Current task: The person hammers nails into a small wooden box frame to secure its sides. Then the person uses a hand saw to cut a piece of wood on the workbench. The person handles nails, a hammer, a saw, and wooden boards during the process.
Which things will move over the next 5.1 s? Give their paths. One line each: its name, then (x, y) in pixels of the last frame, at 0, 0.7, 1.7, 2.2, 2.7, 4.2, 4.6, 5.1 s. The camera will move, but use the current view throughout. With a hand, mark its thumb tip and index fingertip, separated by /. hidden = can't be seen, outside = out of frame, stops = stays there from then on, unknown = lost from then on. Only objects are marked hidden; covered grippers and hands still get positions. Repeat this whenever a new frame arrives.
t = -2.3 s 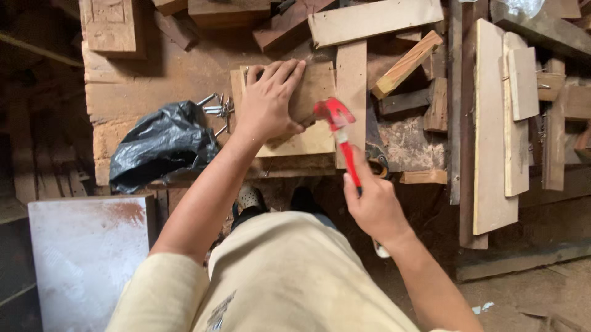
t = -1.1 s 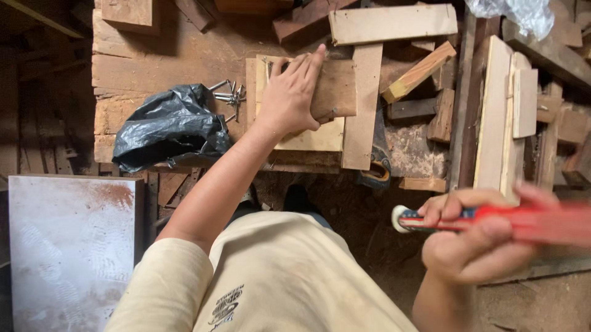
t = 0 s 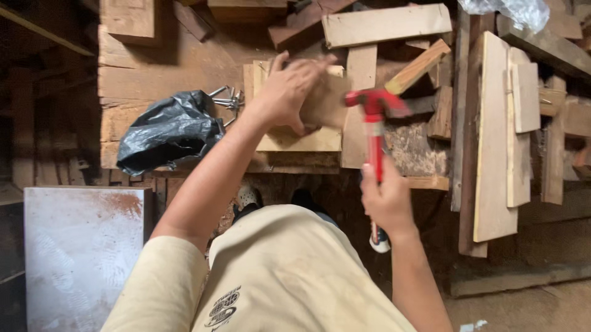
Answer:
red claw hammer: (375, 152) (361, 118) (347, 132) (259, 140) (278, 154) (355, 62) (356, 68) (373, 86)
small wooden box frame: (316, 98) (322, 102) (300, 109) (300, 109) (300, 109) (321, 88) (313, 98) (310, 86)
steel nail: hidden hidden hidden hidden (278, 163) hidden (275, 111) (278, 51)
left hand: (301, 138)/(328, 59) (285, 130)/(298, 73) (252, 135)/(247, 123) (268, 158)/(262, 155) (271, 170)/(271, 165) (313, 102)/(314, 94) (272, 109)/(269, 108) (286, 56)/(282, 42)
right hand: (368, 167)/(368, 165) (339, 128)/(350, 109) (322, 144)/(327, 138) (274, 159)/(272, 148) (286, 167)/(284, 156) (332, 90)/(345, 50) (329, 100)/(346, 73) (341, 105)/(359, 95)

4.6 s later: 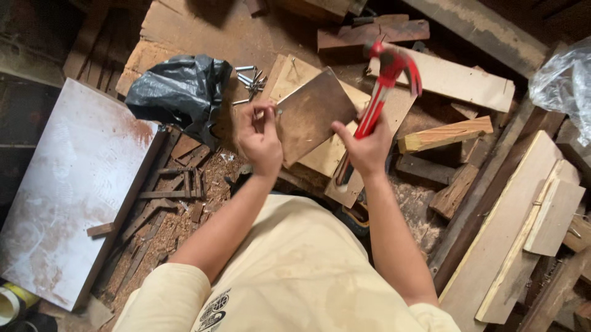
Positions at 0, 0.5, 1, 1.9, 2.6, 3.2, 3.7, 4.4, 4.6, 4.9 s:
red claw hammer: (374, 109) (380, 132) (376, 133) (369, 140) (367, 137) (333, 147) (308, 154) (310, 163) (338, 160) (339, 157)
small wooden box frame: (312, 116) (314, 104) (310, 102) (310, 105) (312, 106) (296, 99) stops
steel nail: (276, 112) (304, 60) (293, 94) (299, 106) stops
left hand: (274, 109)/(271, 107) (309, 68)/(310, 54) (295, 101)/(298, 90) (294, 113)/(296, 106) (295, 113)/(295, 107) (294, 113)/(296, 108) (292, 115)/(293, 111) (292, 112)/(293, 109) (292, 111)/(292, 106) (287, 109)/(293, 103)
right hand: (334, 127)/(363, 110) (341, 136)/(364, 135) (341, 129)/(367, 131) (345, 130)/(360, 136) (342, 130)/(358, 137) (322, 148)/(325, 141) (301, 166)/(314, 148) (300, 168)/(315, 150) (324, 172)/(341, 153) (329, 157)/(336, 144)

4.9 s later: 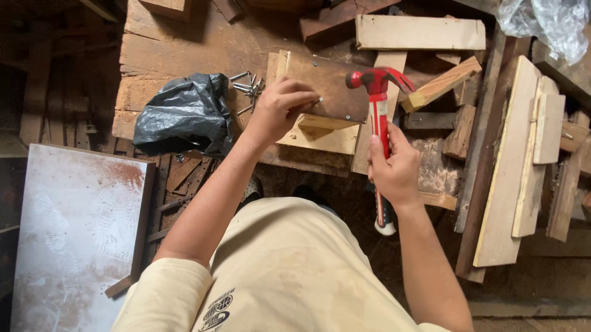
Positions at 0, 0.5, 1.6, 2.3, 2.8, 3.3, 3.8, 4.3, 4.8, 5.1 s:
red claw hammer: (380, 134) (351, 94) (353, 131) (358, 153) (368, 101) (365, 102) (358, 106) (366, 149) (408, 150) (415, 147)
left hand: (309, 102)/(316, 94) (320, 105)/(323, 96) (318, 107)/(316, 105) (317, 109)/(316, 109) (314, 103)/(324, 87) (316, 106)/(320, 102) (297, 99)/(293, 101) (299, 89)/(298, 98) (301, 90)/(298, 96) (303, 92)/(298, 97)
right hand: (371, 137)/(372, 122) (334, 98)/(346, 82) (354, 139)/(357, 110) (361, 159)/(364, 140) (345, 106)/(367, 76) (342, 108)/(364, 77) (350, 112)/(359, 88) (365, 171)/(382, 137) (373, 164)/(392, 136) (397, 165)/(402, 142)

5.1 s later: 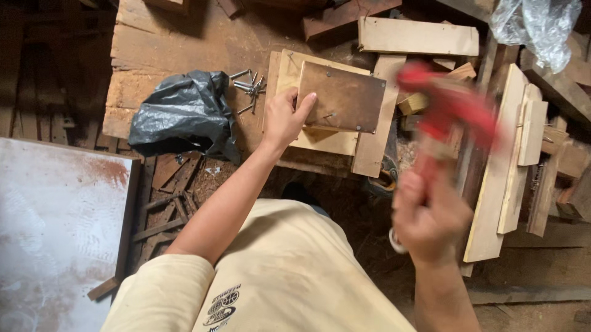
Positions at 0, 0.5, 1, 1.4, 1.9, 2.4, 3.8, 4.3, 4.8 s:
red claw hammer: (430, 159) (412, 149) (436, 156) (413, 154) (408, 157) (387, 148) (365, 146) (364, 141) (367, 145)
small wooden box frame: (340, 98) (340, 98) (339, 93) (340, 97) (339, 93) (335, 94) (317, 118) stops
left hand: (313, 95)/(306, 100) (311, 92)/(304, 101) (312, 92)/(304, 100) (312, 91)/(304, 101) (311, 90)/(303, 101) (308, 90)/(300, 102) (290, 123)/(286, 107) (289, 124)/(285, 109) (293, 125)/(290, 112)
right hand: (411, 175)/(419, 153) (408, 165)/(428, 137) (407, 177)/(420, 161) (398, 168)/(420, 143) (392, 172)/(405, 147) (375, 161)/(394, 136) (344, 142)/(355, 138) stops

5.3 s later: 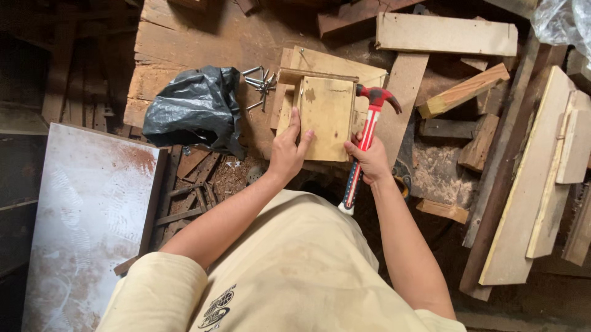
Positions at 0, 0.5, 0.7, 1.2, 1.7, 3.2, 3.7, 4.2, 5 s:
red claw hammer: (365, 146) (376, 145) (386, 145) (388, 123) (375, 121) (329, 165) (329, 165) (332, 126) (323, 85)
small wooden box frame: (324, 116) (333, 100) (337, 92) (321, 94) (319, 95) (351, 100) (398, 105) (394, 111) (356, 115)
left hand: (311, 133)/(293, 107) (312, 105)/(308, 76) (356, 138)/(325, 78) (290, 141)/(328, 59) (278, 140)/(321, 80) (346, 113)/(392, 104) (357, 109)/(347, 80) (309, 161)/(303, 129) (325, 117)/(320, 97)
right hand: (345, 143)/(358, 139) (358, 138)/(364, 140) (367, 138)/(372, 142) (370, 128)/(377, 115) (357, 128)/(369, 113) (402, 134)/(389, 128) (396, 158)/(405, 156) (392, 161)/(400, 158) (364, 170)/(379, 156)

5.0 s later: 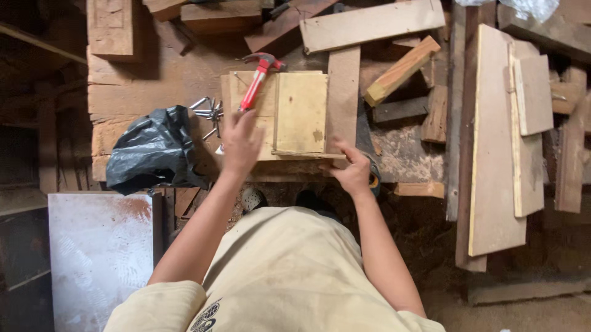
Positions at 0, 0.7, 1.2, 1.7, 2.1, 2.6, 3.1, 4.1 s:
small wooden box frame: (302, 114) (295, 114) (292, 110) (289, 102) (288, 103) (287, 116) (285, 106) (295, 104)
hand saw with black and orange handle: (369, 161) (366, 153) (371, 155) (391, 165) (422, 196) (438, 167) (346, 127) (324, 160)
pale plywood strip: (344, 103) (344, 103) (344, 103) (357, 110) (374, 127) (340, 146) stops
left hand: (267, 126)/(257, 109) (325, 146)/(307, 101) (315, 140)/(305, 96) (325, 139)/(303, 95) (316, 144)/(298, 97) (308, 143)/(295, 101) (308, 143)/(297, 114) (313, 130)/(316, 101)
right hand: (325, 165)/(336, 147) (351, 196)/(351, 178) (353, 199)/(355, 180) (378, 204)/(375, 191) (442, 242)/(447, 229) (428, 215)/(446, 209) (348, 187)/(355, 188) (327, 211)/(331, 203)

